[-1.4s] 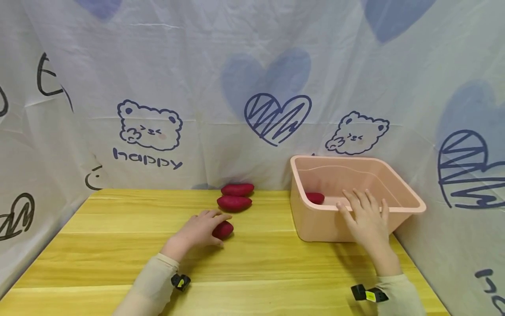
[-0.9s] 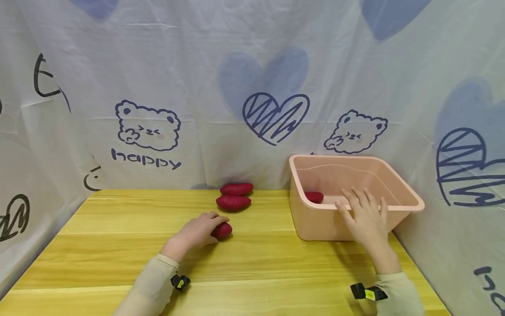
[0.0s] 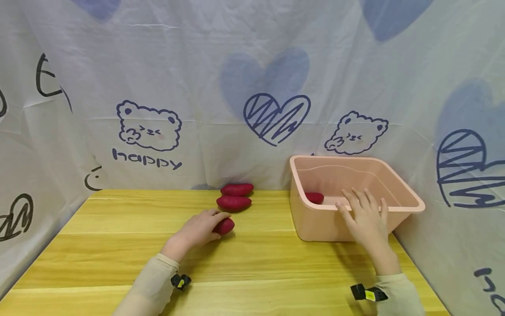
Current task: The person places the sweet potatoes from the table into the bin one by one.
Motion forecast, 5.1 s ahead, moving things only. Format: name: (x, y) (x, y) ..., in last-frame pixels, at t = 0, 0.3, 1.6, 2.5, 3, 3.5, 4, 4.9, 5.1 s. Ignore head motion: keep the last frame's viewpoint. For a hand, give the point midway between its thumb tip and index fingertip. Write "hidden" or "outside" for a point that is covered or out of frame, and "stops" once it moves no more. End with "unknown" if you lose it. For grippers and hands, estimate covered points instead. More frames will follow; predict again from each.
plump red sweet potato: (219, 227) (221, 224) (260, 194) (302, 170) (320, 178) (322, 182) (323, 182) hidden hidden
left hand: (226, 222) (228, 219) (265, 192) (303, 168) (320, 175) stops

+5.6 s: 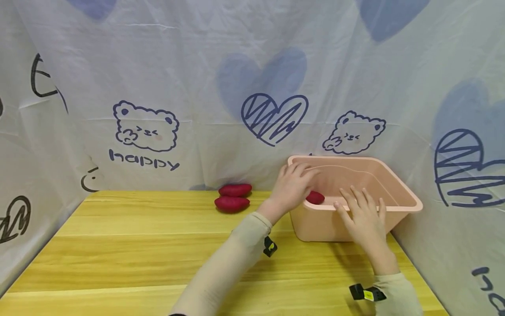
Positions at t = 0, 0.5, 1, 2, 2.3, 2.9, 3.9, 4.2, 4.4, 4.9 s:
tapered red sweet potato: (232, 204) (232, 204) (232, 204) (232, 204) (233, 203) (233, 208) (239, 202) (243, 198) (247, 195) (256, 188)
left hand: (311, 176) (299, 179) (279, 185) (245, 199) (242, 202) (238, 204) (245, 198) (247, 195) (251, 191) (259, 185)

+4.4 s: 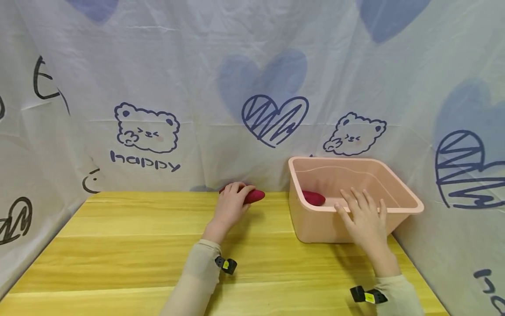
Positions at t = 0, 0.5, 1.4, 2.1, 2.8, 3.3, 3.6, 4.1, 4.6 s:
tapered red sweet potato: (247, 197) (257, 189) (287, 171) (313, 175) (323, 183) (322, 184) (317, 203) stops
left hand: (251, 193) (260, 186) (288, 169) (311, 173) (321, 180) (321, 182) (320, 181) (318, 179) (307, 177)

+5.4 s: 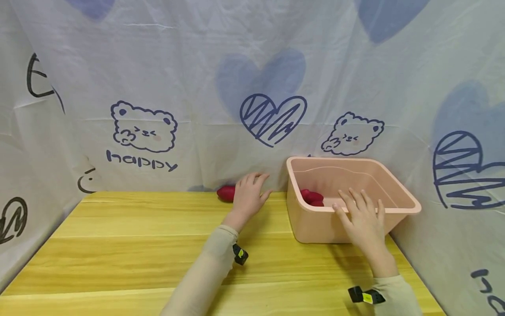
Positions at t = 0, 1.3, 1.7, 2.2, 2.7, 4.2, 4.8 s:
slender red sweet potato: (233, 193) (234, 191) (234, 195) (234, 195) (237, 193) (273, 167) (298, 165)
left hand: (268, 181) (243, 190) (241, 192) (240, 193) (244, 190) (276, 166) (297, 164)

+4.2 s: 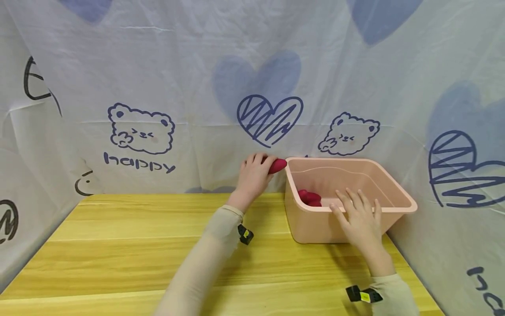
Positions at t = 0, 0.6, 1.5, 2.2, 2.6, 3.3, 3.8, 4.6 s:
slender red sweet potato: (271, 167) (295, 164) (313, 175) (316, 178) (315, 186) (310, 199) stops
left hand: (273, 165) (294, 163) (311, 174) (315, 178) (313, 176) (309, 176) (300, 178) (273, 185)

